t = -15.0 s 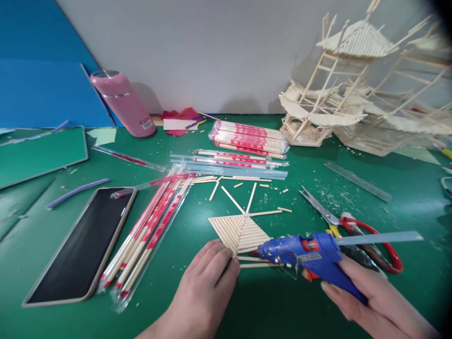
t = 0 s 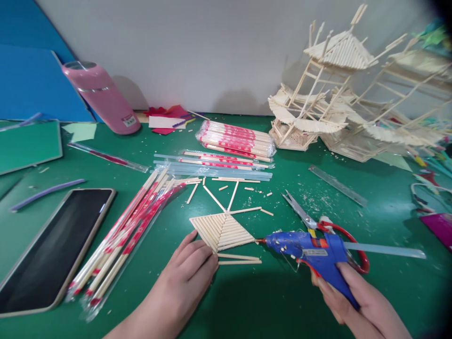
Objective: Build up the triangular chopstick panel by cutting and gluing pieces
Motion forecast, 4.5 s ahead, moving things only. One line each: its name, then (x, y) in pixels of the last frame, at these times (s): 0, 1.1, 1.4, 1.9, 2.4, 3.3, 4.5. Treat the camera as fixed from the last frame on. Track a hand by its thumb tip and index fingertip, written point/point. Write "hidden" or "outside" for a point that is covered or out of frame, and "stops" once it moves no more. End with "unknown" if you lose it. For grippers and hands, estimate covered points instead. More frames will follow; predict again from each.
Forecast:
blue hot glue gun: hidden (316, 254) (316, 254) (325, 242) (326, 229) (327, 209) (327, 209)
cut wooden chopstick piece: (239, 257) (239, 257) (239, 257) (239, 257) (239, 257) (232, 256) (227, 253)

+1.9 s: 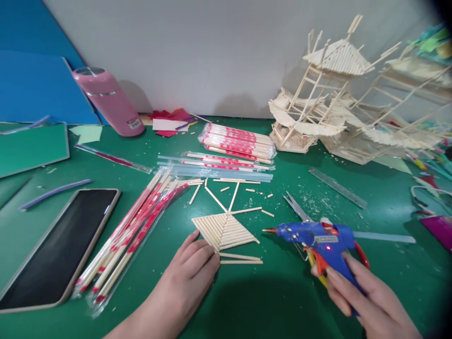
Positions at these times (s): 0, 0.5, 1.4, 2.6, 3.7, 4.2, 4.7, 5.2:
blue hot glue gun: (325, 242) (325, 229) (326, 209) stops
cut wooden chopstick piece: (240, 256) (240, 256) (232, 255) (228, 253) (237, 251) (237, 252) (237, 249) (239, 246)
left hand: (213, 263)/(225, 263) (212, 267)/(223, 264) (212, 266)/(221, 272) (212, 262)/(220, 266) (215, 261)/(223, 259) stops

